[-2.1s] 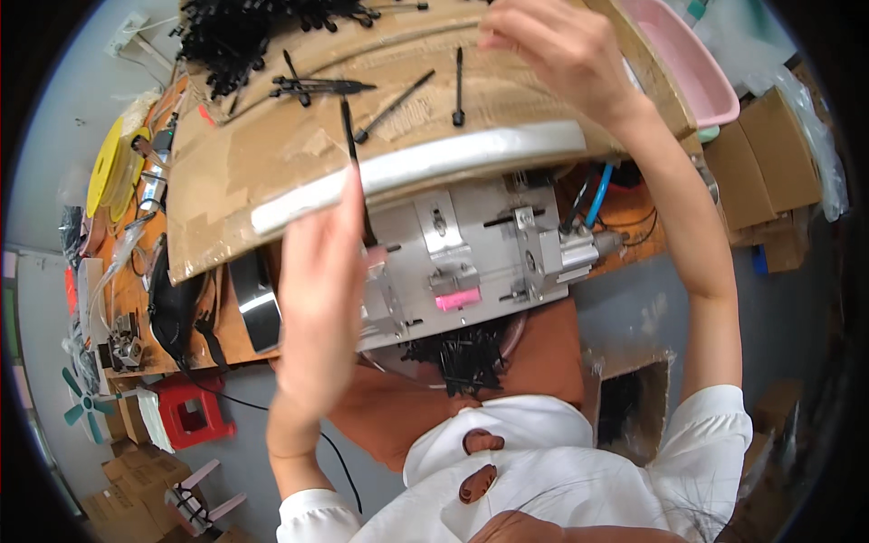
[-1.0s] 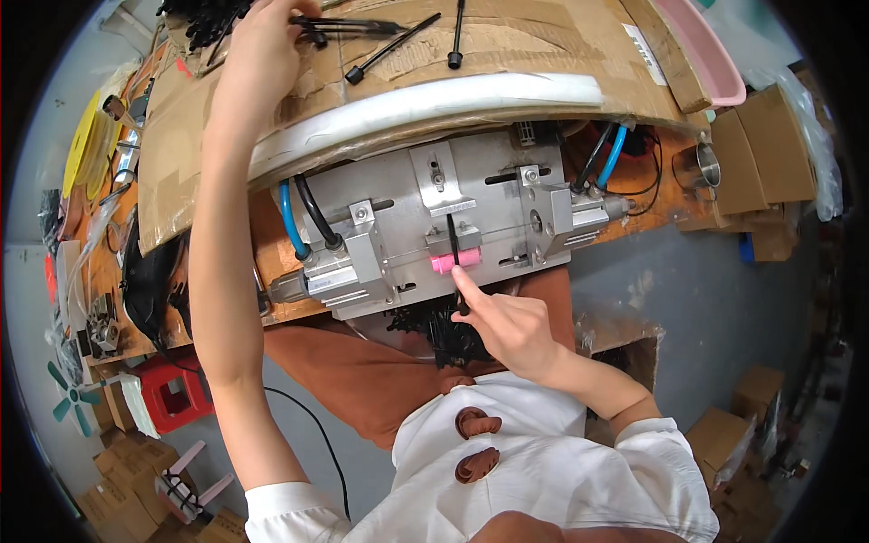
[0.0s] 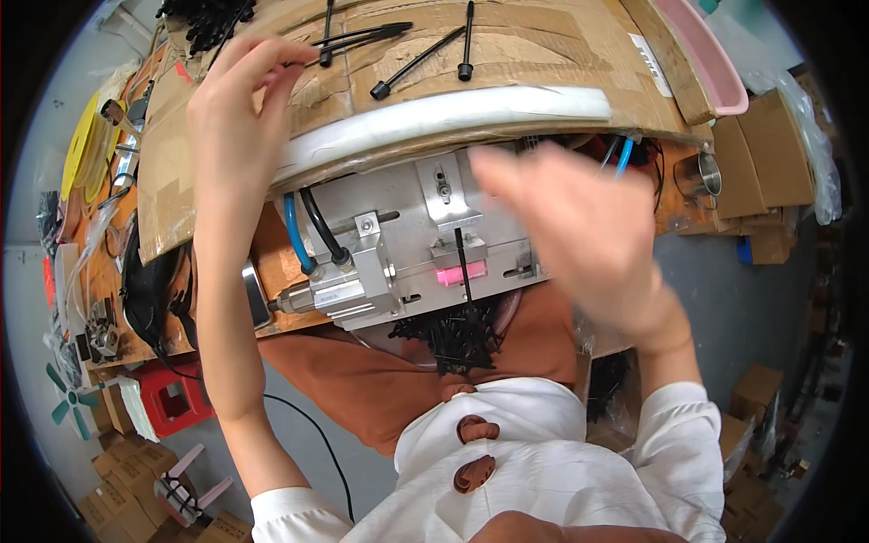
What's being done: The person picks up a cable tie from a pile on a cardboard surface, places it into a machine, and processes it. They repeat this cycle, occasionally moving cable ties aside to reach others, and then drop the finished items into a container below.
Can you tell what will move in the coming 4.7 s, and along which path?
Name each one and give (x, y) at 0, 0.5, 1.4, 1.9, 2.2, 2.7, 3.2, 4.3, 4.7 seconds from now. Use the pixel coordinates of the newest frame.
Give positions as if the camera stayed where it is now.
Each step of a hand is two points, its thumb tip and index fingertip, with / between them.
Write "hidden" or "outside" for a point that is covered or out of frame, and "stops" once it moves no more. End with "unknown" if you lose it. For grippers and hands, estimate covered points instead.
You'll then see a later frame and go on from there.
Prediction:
black cable tie: (346, 38) (440, 255) hidden hidden hidden hidden hidden hidden hidden
black cable tie: (418, 61) (440, 154) (462, 260) (473, 278) hidden hidden hidden hidden hidden
black cable tie: (468, 41) (468, 41) (468, 41) (457, 56) (475, 131) (497, 260) (466, 268) hidden hidden
black cable tie: hidden (336, 41) (342, 43) (370, 169) (464, 247) (472, 276) hidden hidden hidden
black cable tie: (356, 41) (356, 41) (356, 41) (356, 41) (356, 41) (356, 41) (355, 198) hidden hidden
black cable tie: (327, 30) (327, 30) (327, 30) (327, 30) (327, 30) (327, 30) (327, 30) (469, 255) hidden
left hand: (302, 63)/(313, 44) (443, 332)/(442, 277) (286, 55)/(307, 36) (350, 264)/(363, 215) (459, 328)/(471, 272) (287, 107)/(312, 72) (376, 282)/(363, 210) (476, 372)/(477, 332) (481, 336)/(488, 311)
right hand: (501, 214)/(483, 170) outside (468, 324)/(461, 272) (481, 50)/(474, 28) (513, 29)/(515, 8) (493, 321)/(497, 274) (427, 193)/(408, 144) (476, 325)/(476, 266) (563, 288)/(588, 233)

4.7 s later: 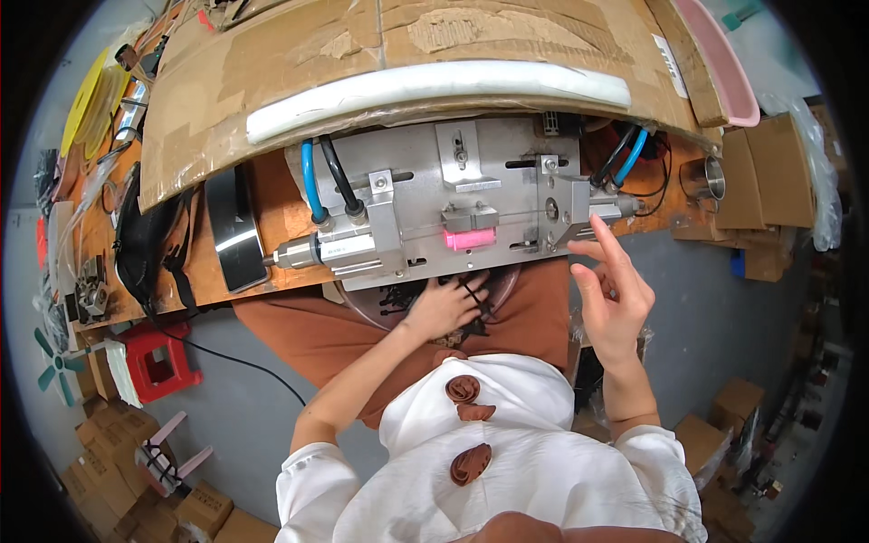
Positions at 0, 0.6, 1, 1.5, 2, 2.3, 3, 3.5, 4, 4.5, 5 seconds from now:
black cable tie: hidden hidden hidden hidden (224, 8) (240, 7) (303, 16) outside (465, 217) (469, 239) hidden
black cable tie: hidden hidden hidden hidden hidden hidden hidden outside (690, 32) (538, 265) (468, 232)
left hand: (473, 314)/(482, 289) (345, 214)/(333, 206) (355, 222)/(346, 215) (370, 261)/(363, 250) (224, 57)/(224, 39) (252, 44)/(255, 31) (276, 59)/(285, 40) (271, 86)/(272, 40) (458, 295)/(470, 236) (452, 307)/(462, 248) (413, 298)/(409, 232)
right hand: (564, 267)/(593, 215) (522, 130)/(502, 74) outside outside (397, 19)/(361, 21) (478, 44)/(438, 41) (451, 35)/(453, 27) outside (669, 31)/(663, 6) (521, 276)/(541, 233) (471, 295)/(471, 243)

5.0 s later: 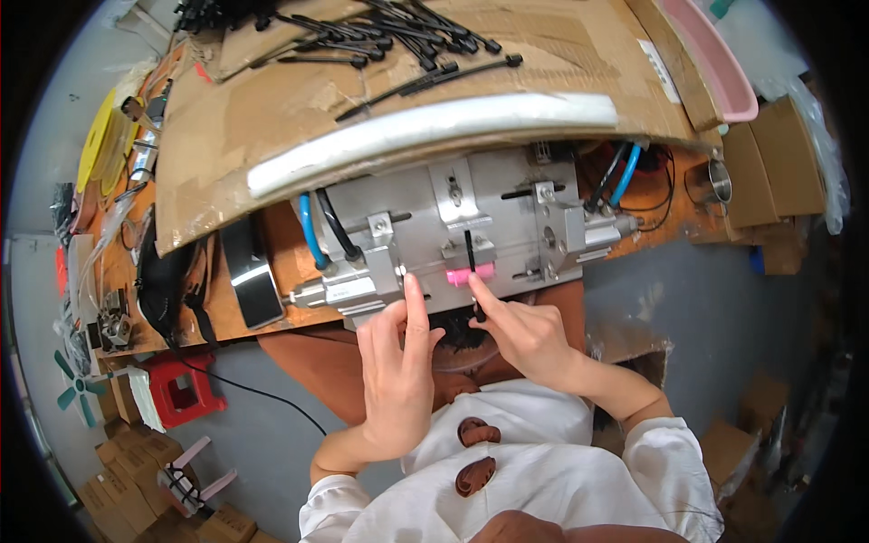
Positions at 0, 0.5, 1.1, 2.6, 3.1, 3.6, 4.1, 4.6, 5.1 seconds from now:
black cable tie: hidden (327, 36) (287, 156) hidden hidden hidden hidden hidden hidden
black cable tie: hidden (427, 42) hidden (477, 289) hidden hidden hidden hidden hidden
black cable tie: hidden hidden hidden hidden (318, 21) (414, 257) (466, 249) hidden hidden
black cable tie: hidden hidden hidden hidden (405, 4) (549, 19) (649, 73) (470, 267) hidden
black cable tie: hidden hidden (284, 91) (284, 91) (284, 91) (284, 91) (284, 91) (291, 104) (284, 160)
left hand: (421, 330)/(409, 270) (331, 43)/(308, 41) (319, 237)/(303, 190) (394, 132)/(385, 87) (302, 40)/(299, 38) (428, 317)/(416, 252) (473, 320)/(472, 267) (304, 109)/(287, 98) (325, 215)/(312, 205)
right hand: (480, 324)/(474, 275) (476, 55)/(465, 52) outside (516, 229)/(505, 178) (459, 12)/(450, 9) outside/(576, 0) (661, 157)/(663, 126) (477, 324)/(471, 281) (504, 50)/(491, 17)

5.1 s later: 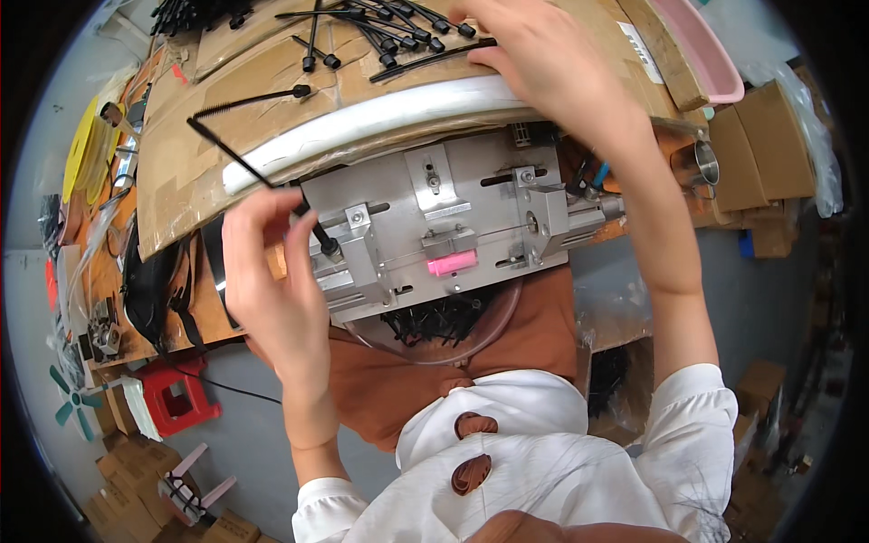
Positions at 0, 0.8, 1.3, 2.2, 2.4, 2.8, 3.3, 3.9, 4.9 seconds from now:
black cable tie: (244, 163) (432, 251) (441, 243) hidden hidden hidden hidden hidden hidden
black cable tie: (434, 60) (594, 39) (582, 178) hidden hidden hidden hidden hidden hidden
black cable tie: (251, 100) (251, 100) (251, 100) (361, 209) (444, 245) (443, 242) hidden hidden hidden
black cable tie: hidden (428, 21) (428, 21) (421, 20) (474, 20) (646, 62) (446, 252) (449, 259) hidden
black cable tie: hidden hidden hidden hidden hidden hidden hidden (314, 59) (442, 238)
black cable tie: hidden hidden hidden hidden hidden hidden hidden (348, 10) (638, 25)
left hand: (293, 216)/(279, 207) (436, 325)/(437, 269) (440, 314)/(444, 254) (377, 290)/(355, 218) (446, 329)/(449, 273) (447, 322)/(446, 262) (434, 341)/(415, 288) (307, 57)/(296, 43) (448, 318)/(448, 262)
right hand: (469, 35)/(454, 3) (612, 48)/(586, 20) (546, 246)/(564, 200) (458, 31)/(448, 8) (514, 7)/outside (619, 153)/(627, 126) (459, 317)/(448, 267) (399, 23)/(389, 22) (640, 86)/(621, 46)

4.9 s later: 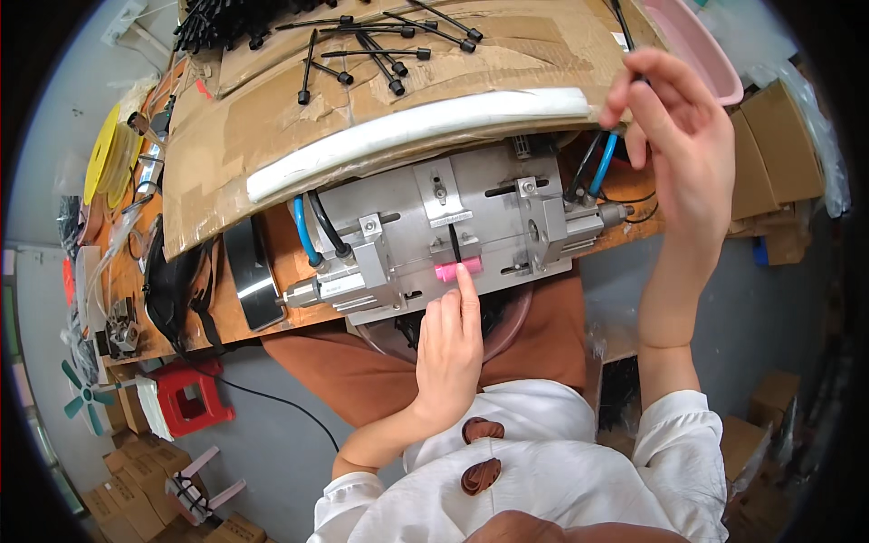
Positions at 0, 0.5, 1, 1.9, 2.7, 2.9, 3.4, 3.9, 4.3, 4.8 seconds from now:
black cable tie: (455, 244) (464, 270) hidden hidden hidden hidden hidden hidden hidden hidden
black cable tie: (623, 34) (473, 257) (465, 271) hidden hidden hidden hidden hidden hidden hidden
black cable tie: (308, 65) (308, 65) (305, 150) (453, 290) hidden hidden hidden hidden hidden hidden
black cable tie: (434, 31) (434, 31) (434, 31) (462, 266) hidden hidden hidden hidden hidden hidden
black cable tie: (327, 71) (327, 71) (327, 71) (323, 74) (460, 260) (455, 262) hidden hidden hidden hidden
black cable tie: (380, 62) (380, 62) (380, 62) (380, 62) (380, 62) (380, 62) (380, 62) (321, 68) (452, 246) (463, 259)
black cable tie: hidden hidden hidden hidden hidden (469, 1) (469, 1) outside outside (533, 237)
left hand: (459, 321)/(460, 267) (316, 130)/(314, 89) (317, 233)/(312, 193) (343, 78)/(327, 56) (470, 321)/(466, 274) (472, 314)/(472, 271) (422, 99)/(401, 63) (331, 128)/(325, 109) (459, 328)/(459, 272) (470, 326)/(455, 271)
right hand: (629, 92)/(611, 56) (481, 319)/(478, 275) (457, 116)/(430, 79) (482, 321)/(472, 282) (457, 28)/(438, 10) (490, 81)/(497, 69) (712, 59)/(714, 64) (477, 30)/(480, 19) (564, 38)/(550, 23) (524, 297)/(531, 246)

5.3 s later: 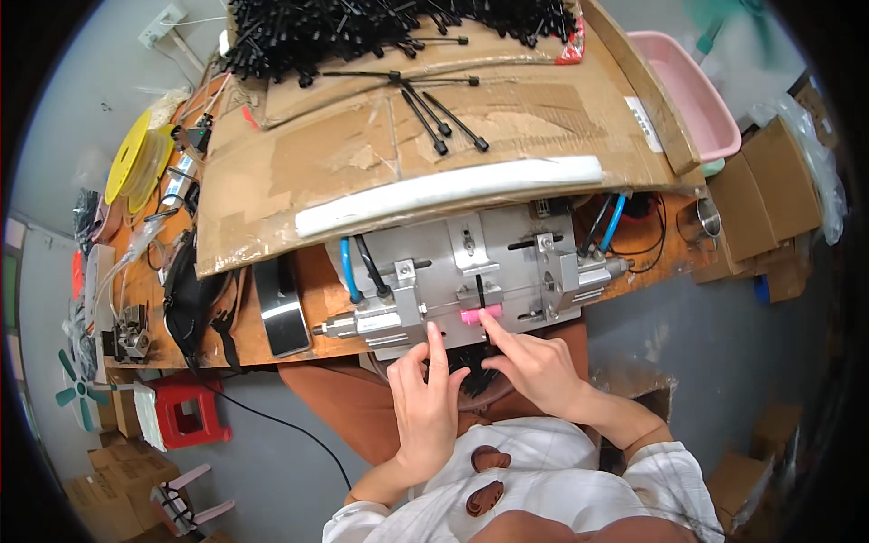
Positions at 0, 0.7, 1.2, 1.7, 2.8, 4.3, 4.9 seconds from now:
bunch of black cable ties: hidden (398, 52) (426, 108) (437, 119) (390, 124) stops
black cable tie: hidden hidden hidden hidden (291, 98) (273, 231) (475, 292)
black cable tie: hidden hidden hidden hidden hidden (632, 117) (665, 189)
left hand: (457, 374)/(436, 324) (427, 373)/(404, 336) (363, 286)/(360, 239) (444, 148)/(448, 117) (287, 124)/(280, 98) (311, 302)/(283, 247) (474, 359)/(482, 311)
right hand: (490, 363)/(483, 312) (392, 72)/(411, 47) (464, 136)/(460, 92) (444, 25)/(448, 25) (422, 72)/(430, 60) (629, 132)/(616, 112) (656, 249)/(659, 227)

